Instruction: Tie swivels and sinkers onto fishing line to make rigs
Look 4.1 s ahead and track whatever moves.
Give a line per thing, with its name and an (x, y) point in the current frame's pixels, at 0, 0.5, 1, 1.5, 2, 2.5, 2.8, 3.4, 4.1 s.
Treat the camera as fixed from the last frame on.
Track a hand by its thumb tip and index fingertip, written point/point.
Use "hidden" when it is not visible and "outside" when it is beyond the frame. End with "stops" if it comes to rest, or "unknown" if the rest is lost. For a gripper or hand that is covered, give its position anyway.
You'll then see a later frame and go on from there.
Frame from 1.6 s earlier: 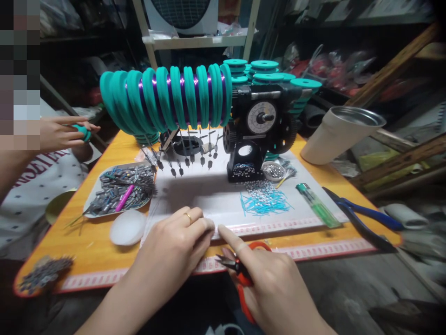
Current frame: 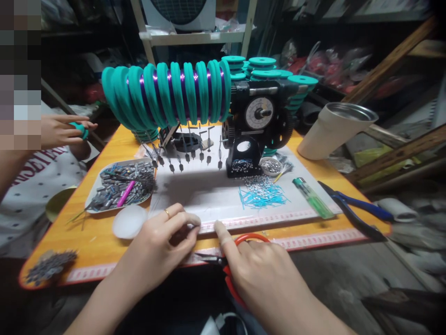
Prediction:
red-handled scissors: (227, 262) (239, 278) (227, 309) (231, 306) (233, 310) (235, 315) (224, 313) (235, 312) (244, 291)
left hand: (193, 227)/(201, 229) (192, 231)/(200, 234) (191, 264)/(199, 276) (183, 270)/(192, 268) (124, 265)/(132, 259) (156, 269)/(165, 275) (109, 261)/(110, 260) (182, 275)/(179, 271) (196, 271)/(193, 270)
right hand: (242, 257)/(219, 223) (230, 267)/(219, 249) (196, 295)/(206, 295) (199, 311)/(211, 315) unknown

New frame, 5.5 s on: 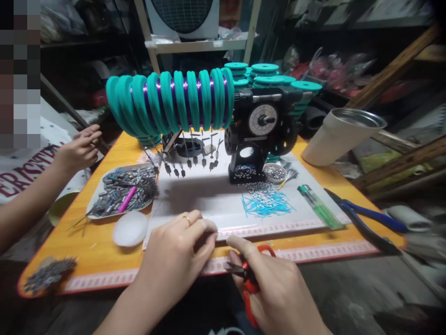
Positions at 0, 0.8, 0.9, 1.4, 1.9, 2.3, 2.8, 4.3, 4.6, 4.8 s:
red-handled scissors: (249, 274) (229, 276) (228, 273) (224, 262) (234, 262) (234, 264) (233, 309) hidden hidden (212, 321)
left hand: (209, 232)/(213, 237) (193, 236)/(201, 236) (193, 237)/(201, 238) (196, 241)/(199, 239) (195, 239)/(200, 238) (194, 235)/(199, 239) (191, 267)/(200, 280) (134, 269)/(129, 261) (136, 281)/(139, 284) (157, 300)/(161, 310)
right hand: (245, 264)/(228, 240) (237, 268)/(219, 234) (235, 268)/(218, 235) (198, 271)/(200, 241) (221, 267)/(214, 238) (230, 266)/(218, 236) (196, 320)/(207, 293) unknown

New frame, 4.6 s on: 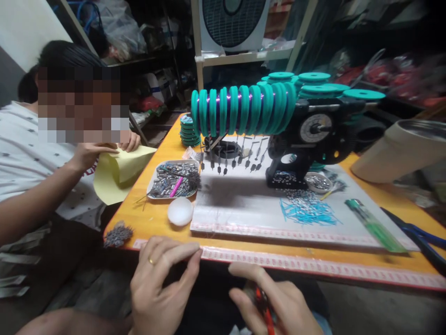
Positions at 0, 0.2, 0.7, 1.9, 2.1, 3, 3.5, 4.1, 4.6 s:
red-handled scissors: hidden (265, 292) (333, 322) (309, 281) (291, 278) (271, 266) (264, 256) (270, 261) (273, 285)
left hand: (192, 250)/(199, 251) (211, 268)/(220, 273) (255, 267)/(281, 260) (248, 226)/(251, 230) (249, 226)/(251, 231) (248, 226)/(252, 229) (238, 230)/(246, 231) (236, 227)/(243, 231) (239, 230)/(245, 234)

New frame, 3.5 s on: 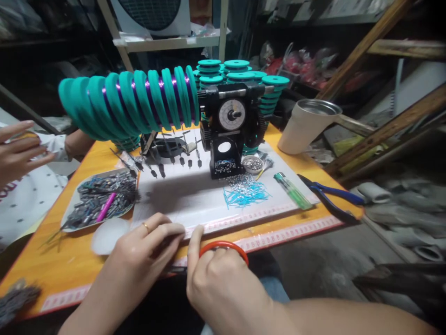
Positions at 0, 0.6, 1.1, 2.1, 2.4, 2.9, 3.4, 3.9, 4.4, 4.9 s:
red-handled scissors: (209, 254) (214, 258) (221, 280) (215, 294) (225, 294) (224, 298) (222, 303) (234, 306) (226, 283) (232, 266)
left hand: (178, 238)/(186, 236) (176, 235)/(184, 237) (176, 239)/(182, 242) (170, 268)/(179, 272) (99, 288)/(94, 276) (116, 277)/(113, 270) (145, 293)/(140, 309) (186, 274)/(180, 275) (190, 266)/(204, 257) (193, 233)/(197, 236)
right hand: (199, 261)/(195, 230) (216, 264)/(198, 229) (196, 284)/(202, 259) (183, 304)/(192, 300) (199, 308)/(201, 301) unknown

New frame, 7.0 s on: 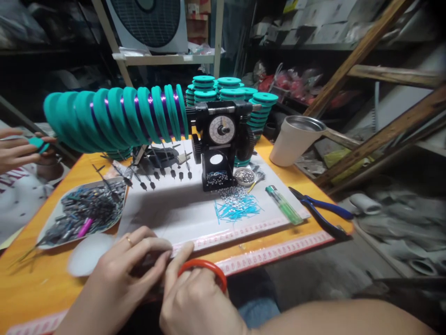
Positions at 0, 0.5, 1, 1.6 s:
red-handled scissors: (192, 273) (198, 276) (205, 330) (193, 331)
left hand: (166, 256)/(170, 255) (163, 249)/(168, 257) (150, 270)/(153, 283) (145, 295)/(151, 310)
right hand: (160, 285)/(169, 252) (182, 283)/(181, 255) outside/(186, 309) outside/(168, 323)

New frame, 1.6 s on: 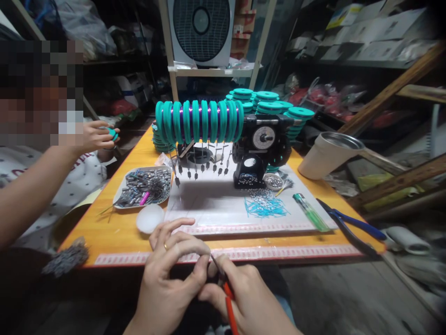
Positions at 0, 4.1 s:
red-handled scissors: (227, 289) (247, 272)
left hand: (197, 250)/(206, 259) (216, 225)/(221, 229)
right hand: (195, 287)/(205, 281) (252, 276)/(228, 241)

